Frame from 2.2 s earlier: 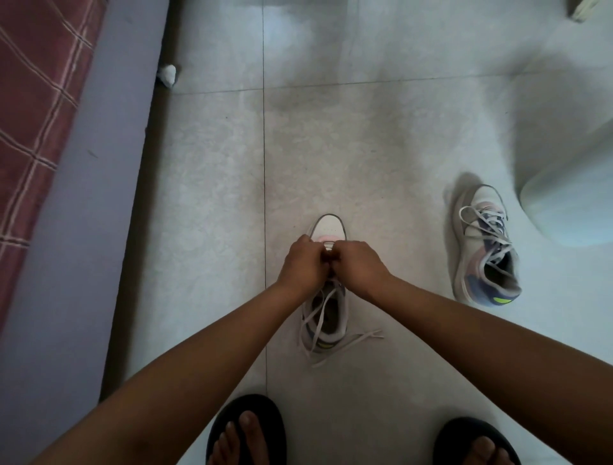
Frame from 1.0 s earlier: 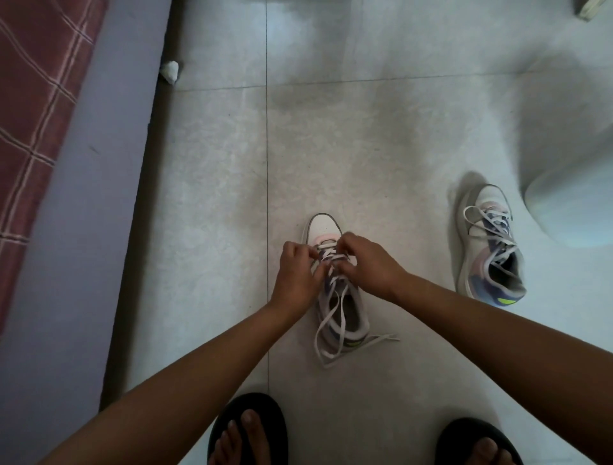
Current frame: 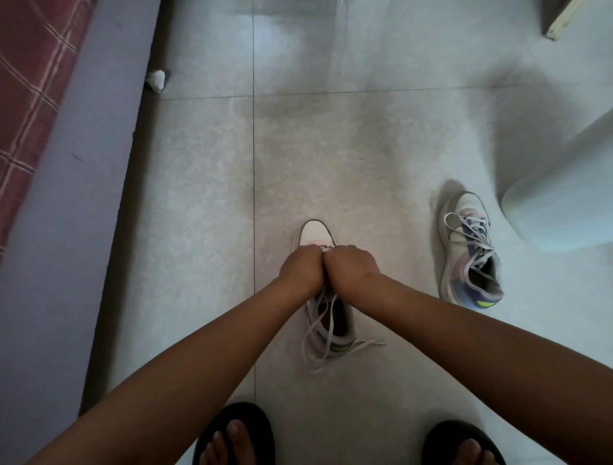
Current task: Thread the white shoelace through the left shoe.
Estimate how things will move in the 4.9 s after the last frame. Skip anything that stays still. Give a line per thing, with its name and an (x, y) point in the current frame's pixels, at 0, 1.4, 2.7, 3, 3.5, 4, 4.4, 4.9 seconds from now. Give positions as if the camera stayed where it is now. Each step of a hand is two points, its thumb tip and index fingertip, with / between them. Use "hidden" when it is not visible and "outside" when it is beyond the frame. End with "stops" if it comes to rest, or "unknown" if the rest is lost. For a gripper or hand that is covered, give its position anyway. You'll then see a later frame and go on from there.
white shoelace: (326, 299) (328, 293) (326, 280) (324, 279) (324, 278) (321, 282) (319, 282) (320, 289)
left hand: (315, 271)/(323, 275) (327, 271)/(320, 281) (328, 288)/(317, 280) (323, 284)/(319, 271) (316, 265)/(316, 270) (315, 268)/(310, 282) (295, 266)/(298, 270) (305, 307)/(331, 252)
right hand: (333, 266)/(327, 259) (325, 273)/(339, 277) (330, 285)/(331, 262) (329, 282)/(328, 270) (335, 274)/(334, 266) (328, 268)/(335, 275) (337, 268)/(342, 278) (317, 301)/(315, 312)

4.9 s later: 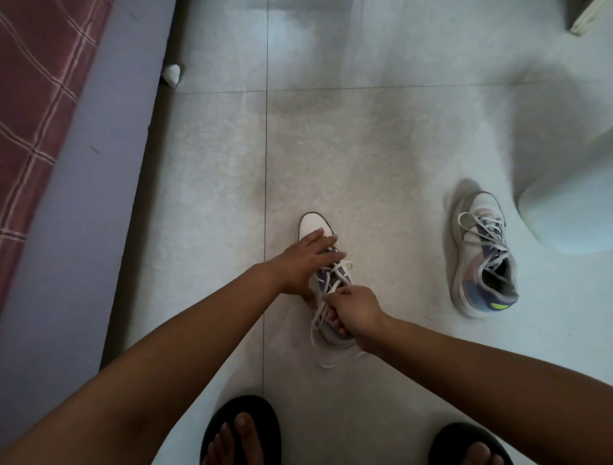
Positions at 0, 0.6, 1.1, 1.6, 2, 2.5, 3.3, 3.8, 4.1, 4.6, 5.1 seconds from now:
white shoelace: (330, 286) (332, 288) (340, 289) (335, 290) (337, 291) (339, 301) (350, 258) (330, 270) (328, 268) (333, 268) (336, 269)
left hand: (314, 303)/(342, 249) (313, 304)/(337, 255) (329, 314)/(337, 239) (330, 314)/(345, 251) (326, 316)/(349, 249) (318, 307)/(313, 272) (345, 281)/(339, 286) (318, 209)/(334, 226) (320, 202)/(336, 222) (319, 253)/(320, 246) (328, 257)/(342, 252)
right hand: (327, 298)/(325, 309) (332, 325)/(350, 333) (347, 301)/(340, 312) (346, 320)/(335, 336) (345, 290)/(344, 316) (357, 312)/(373, 316) (361, 208)/(353, 220) (334, 277)/(345, 292) (338, 268)/(330, 264) (335, 261)/(330, 275) (340, 266)/(342, 261)

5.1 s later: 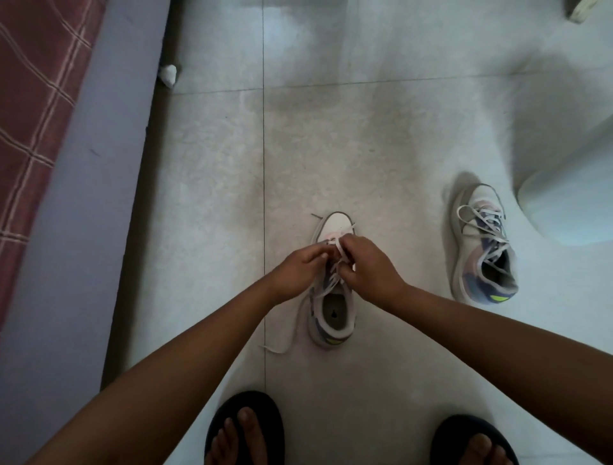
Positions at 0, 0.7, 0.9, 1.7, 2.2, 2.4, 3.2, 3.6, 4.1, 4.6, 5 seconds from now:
white shoelace: (334, 265) (339, 271) (339, 274) (339, 274) (335, 270) (341, 266) (336, 273) (338, 273) (340, 278) (342, 279) (341, 272)
left hand: (327, 253)/(340, 248) (234, 212)/(239, 223) (279, 246)/(269, 243) (320, 287)/(320, 269) (328, 259)/(326, 268) (343, 258)/(339, 266) (310, 257)/(318, 260) (318, 249)/(323, 256) (310, 267)/(312, 267) (313, 266)/(320, 269) (350, 247)/(350, 249)
right hand: (339, 262)/(341, 257) (365, 269)/(371, 273) (355, 283)/(364, 273) (353, 286)/(357, 275) (333, 278)/(339, 274) (341, 270)/(341, 272) (358, 264)/(355, 272) (355, 264)/(357, 270) (370, 271)/(367, 273) (365, 255)/(366, 257) (342, 268)/(340, 280)

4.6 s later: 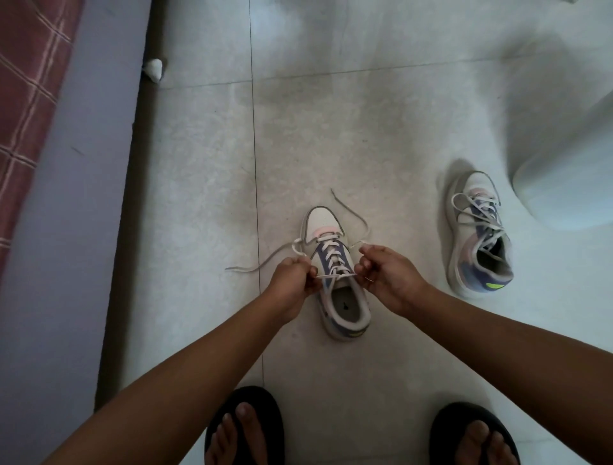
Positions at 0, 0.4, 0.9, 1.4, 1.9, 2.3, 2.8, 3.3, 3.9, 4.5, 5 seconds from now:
white shoelace: (336, 272) (333, 265) (336, 263) (337, 257) (335, 269) (338, 270) (336, 269) (330, 255) (331, 258) (327, 265) (325, 257)
left hand: (307, 260)/(314, 263) (343, 239)/(343, 242) (310, 285)/(317, 282) (340, 253)/(344, 251) (300, 244)/(296, 245) (299, 232)/(300, 239) (286, 230)/(279, 237) (335, 208)/(332, 225) (301, 252)/(295, 268) (332, 241)/(344, 244) (311, 253)/(307, 255)
right hand: (358, 247)/(359, 249) (336, 261)/(335, 273) (340, 271)/(341, 259) (339, 253)/(346, 251) (355, 278)/(365, 288) (362, 277)/(368, 290) (373, 278)/(374, 289) (326, 258)/(318, 260) (336, 253)/(329, 260) (334, 257)/(333, 247) (340, 255)/(346, 257)

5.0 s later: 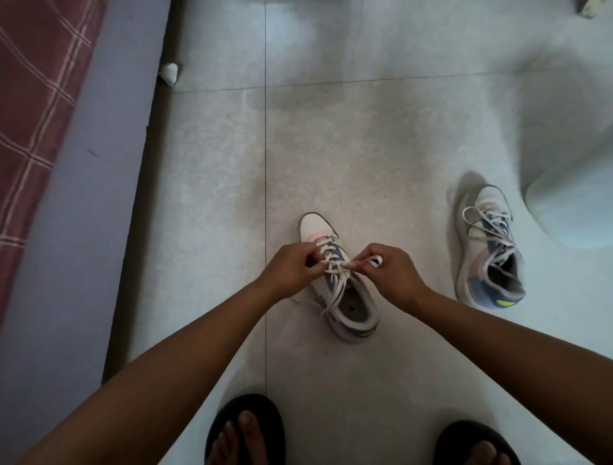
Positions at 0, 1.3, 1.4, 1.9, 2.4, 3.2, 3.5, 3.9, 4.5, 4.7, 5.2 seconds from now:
white and blue sneaker: (335, 276) (335, 276) (335, 276) (335, 276) (335, 276) (340, 271) (344, 265) (336, 282) (331, 284) stops
white and blue sneaker: (490, 246) (490, 246) (490, 246) (490, 246) (490, 246) (490, 246) (407, 275) (387, 285) stops
white shoelace: (336, 269) (338, 273) (339, 274) (342, 276) (343, 278) (372, 264) stops
left hand: (319, 262)/(315, 264) (350, 296)/(338, 289) (343, 294)/(336, 290) (311, 253)/(304, 267) (282, 255)/(283, 262) (348, 297)/(327, 253) (334, 285)/(332, 247) (334, 311)/(329, 268) (384, 315)/(397, 275) (381, 300)/(398, 274) (378, 256)/(370, 258)
right hand: (348, 266)/(354, 268) (363, 273)/(368, 282) (364, 273)/(369, 281) (365, 275)/(374, 279) (387, 287)/(400, 291) (505, 279)/(531, 258) (425, 308)/(420, 280) (411, 318)/(401, 294) (385, 253)/(386, 248) (389, 248)/(389, 248) (390, 263)/(390, 260)

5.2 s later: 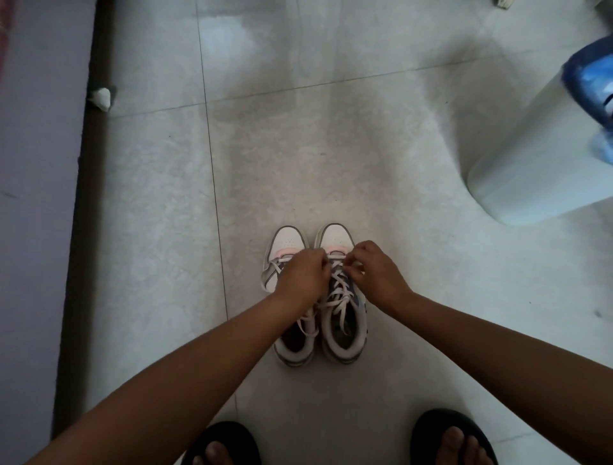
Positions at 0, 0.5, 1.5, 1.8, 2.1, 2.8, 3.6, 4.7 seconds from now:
left hand: (331, 261)/(325, 264) (328, 254)/(330, 258) (337, 266)/(335, 264) (335, 259)/(338, 258) (333, 265)/(332, 267) (333, 267)/(333, 267) (335, 296)/(328, 289) (344, 276)/(336, 276)
right hand: (345, 266)/(345, 262) (350, 259)/(341, 249) (345, 271)/(346, 266) (353, 265)/(348, 266) (347, 270)/(347, 268) (351, 270)/(349, 266) (344, 278)/(346, 277) (353, 284)/(350, 276)

